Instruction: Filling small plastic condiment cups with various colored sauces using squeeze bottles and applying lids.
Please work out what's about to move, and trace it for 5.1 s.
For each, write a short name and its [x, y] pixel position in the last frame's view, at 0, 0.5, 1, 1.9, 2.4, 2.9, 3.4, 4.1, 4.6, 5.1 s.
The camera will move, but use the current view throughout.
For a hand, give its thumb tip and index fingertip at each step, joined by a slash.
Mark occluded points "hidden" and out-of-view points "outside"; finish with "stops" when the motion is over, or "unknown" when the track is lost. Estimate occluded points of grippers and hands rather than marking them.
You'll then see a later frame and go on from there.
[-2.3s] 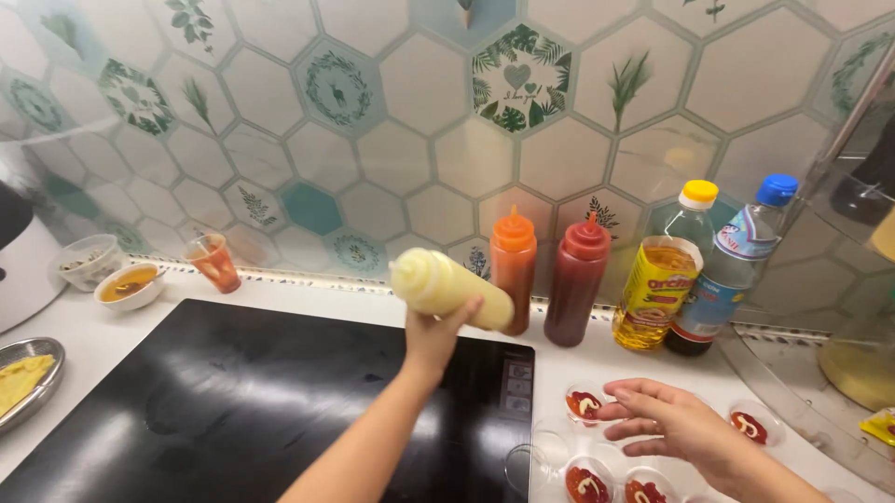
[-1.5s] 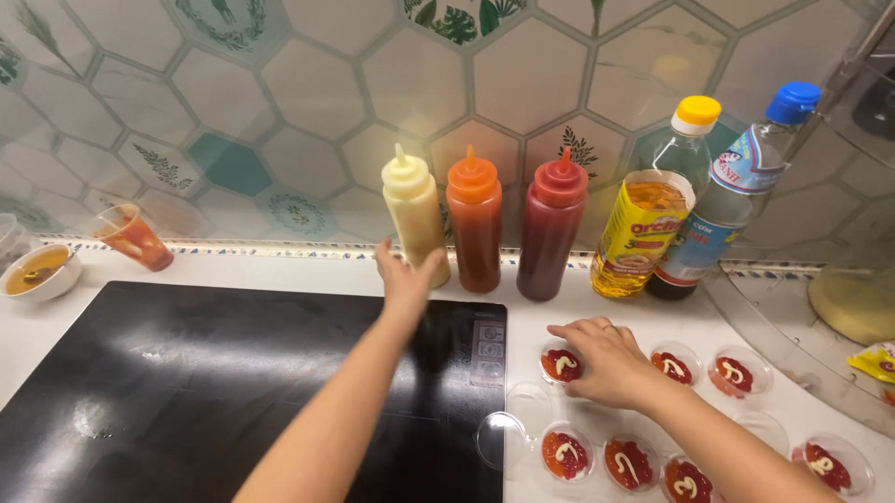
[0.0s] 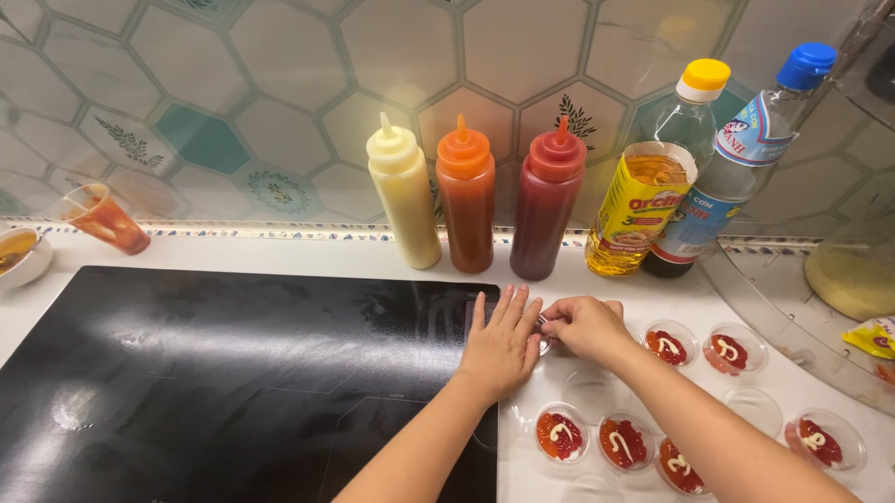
small clear sauce cup with lid: [541, 333] [531, 320] [520, 306] [520, 306] [519, 312] [517, 318] [525, 322] stops
small clear sauce cup with lid: hidden [611, 350] [578, 356] [589, 349] [542, 293] [519, 305] stops
small clear sauce cup with lid: [667, 345] [667, 345] [667, 345] [667, 345] [667, 345] [667, 345] [664, 330] [635, 349] [627, 352] [625, 347]
left hand: [534, 341]/[535, 299] [554, 330]/[539, 281] [508, 312]/[526, 323] [582, 360]/[582, 315] [521, 338]/[500, 259] [528, 340]/[496, 275] [584, 341]/[581, 326] [587, 366]/[581, 335] [610, 360]/[610, 315] [618, 355]/[619, 311]
right hand: [547, 325]/[546, 321] [633, 368]/[593, 319] [565, 379]/[579, 326] [593, 337]/[590, 336] [567, 291]/[564, 289] [702, 334]/[629, 287] [651, 360]/[652, 296] [623, 373]/[625, 316] [611, 381]/[618, 326] [628, 341]/[619, 342]

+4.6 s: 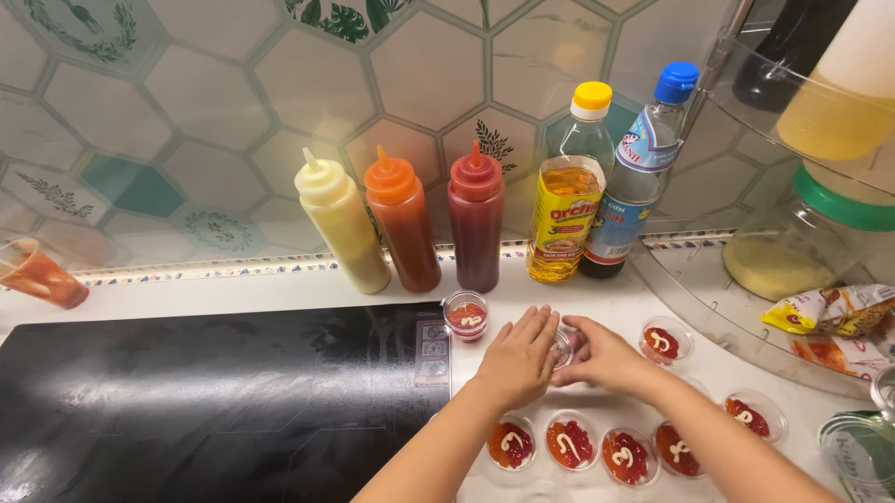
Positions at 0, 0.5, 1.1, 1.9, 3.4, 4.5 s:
small clear sauce cup with lid: [562, 348] [561, 344] [453, 302] stops
small clear sauce cup with lid: [663, 342] [663, 342] [663, 342] [640, 317] [534, 329] [512, 320]
small clear sauce cup with lid: [510, 444] [510, 444] [510, 444] [510, 444] [510, 444] [502, 385]
left hand: [552, 357]/[549, 314] [558, 352]/[556, 309] [426, 301]/[416, 283] [553, 348]/[559, 347] [517, 360]/[525, 324] [495, 396]/[487, 351]
right hand: [557, 377]/[562, 323] [572, 337]/[566, 338] [479, 287]/[478, 292] [631, 335]/[627, 288] [551, 314]/[547, 313] [507, 412]/[505, 358]

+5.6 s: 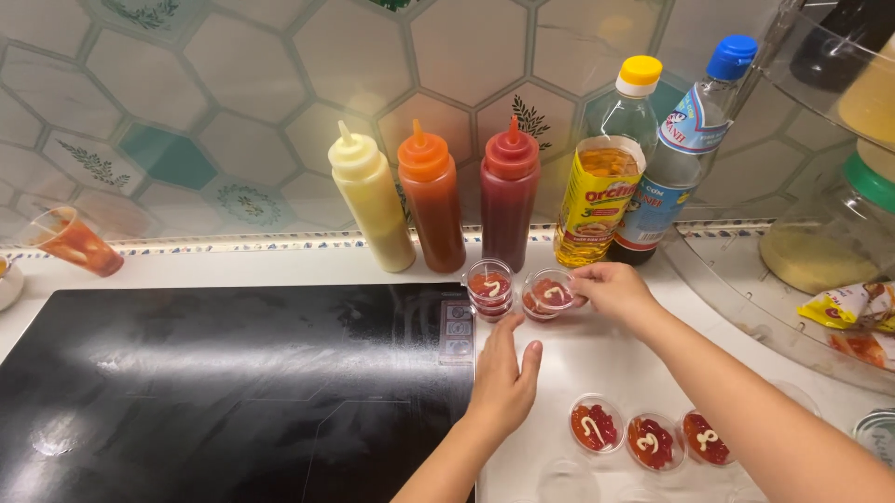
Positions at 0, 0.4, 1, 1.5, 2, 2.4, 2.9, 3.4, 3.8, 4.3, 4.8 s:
small clear sauce cup with lid: [594, 425] [594, 425] [582, 368] [594, 376] [591, 376] [584, 330] [552, 280] stops
small clear sauce cup with lid: [650, 440] [650, 440] [650, 440] [650, 440] [650, 440] [650, 440] [650, 440] [645, 443] [610, 393] [587, 384] [590, 382]
left hand: [536, 345]/[519, 316] [547, 336]/[536, 324] [497, 354]/[510, 356] [578, 390]/[579, 343] [577, 390]/[578, 343] [557, 363]/[533, 318] [559, 330]/[550, 314] [573, 373]/[573, 357] [519, 351]/[548, 358] [576, 392]/[574, 343] [574, 398]/[579, 350]
right hand: [572, 283]/[570, 280] [575, 308]/[590, 278] [583, 400]/[576, 336] [580, 411]/[582, 337] [598, 369]/[592, 365] [612, 320]/[606, 318] [572, 274]/[570, 275] [690, 494]/[610, 412] [604, 422]/[603, 354] [592, 421]/[594, 351] [594, 377]/[591, 376]

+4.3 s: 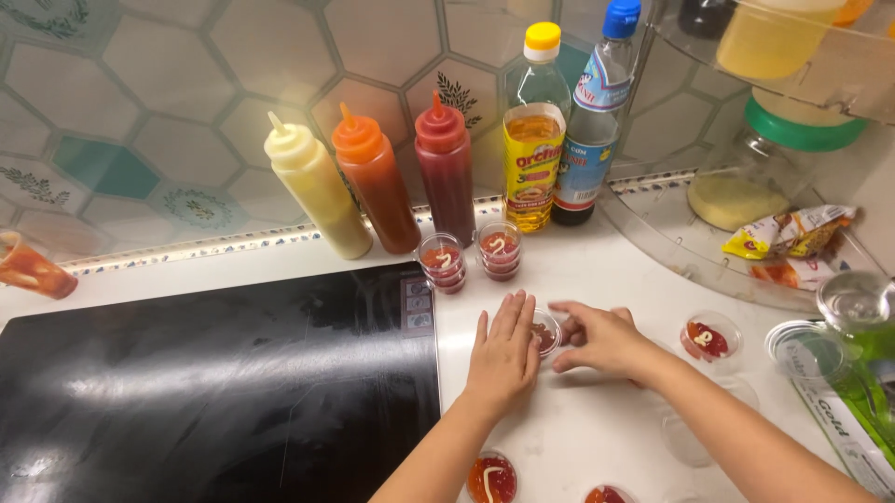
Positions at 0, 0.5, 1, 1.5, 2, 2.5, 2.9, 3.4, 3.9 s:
small clear sauce cup with lid: [541, 334] [545, 332] [552, 270] [546, 257] stops
small clear sauce cup with lid: [646, 364] [646, 364] [646, 364] [646, 364] [593, 332] [574, 335] [577, 336] [577, 334] [551, 248]
left hand: [533, 343]/[527, 298] [532, 349]/[533, 305] [528, 345]/[514, 306] [546, 351]/[539, 316] [503, 324]/[525, 327] [555, 312]/[547, 273] [565, 328]/[568, 292] [566, 332]/[565, 294] [546, 308]/[527, 280]
right hand: [551, 368]/[549, 306] [553, 331]/[551, 331] [569, 265]/[566, 265] [691, 364]/[606, 331] [588, 359]/[585, 302] [570, 367]/[573, 304] [593, 355]/[576, 312] [584, 333]/[575, 329] [572, 241]/[574, 237]

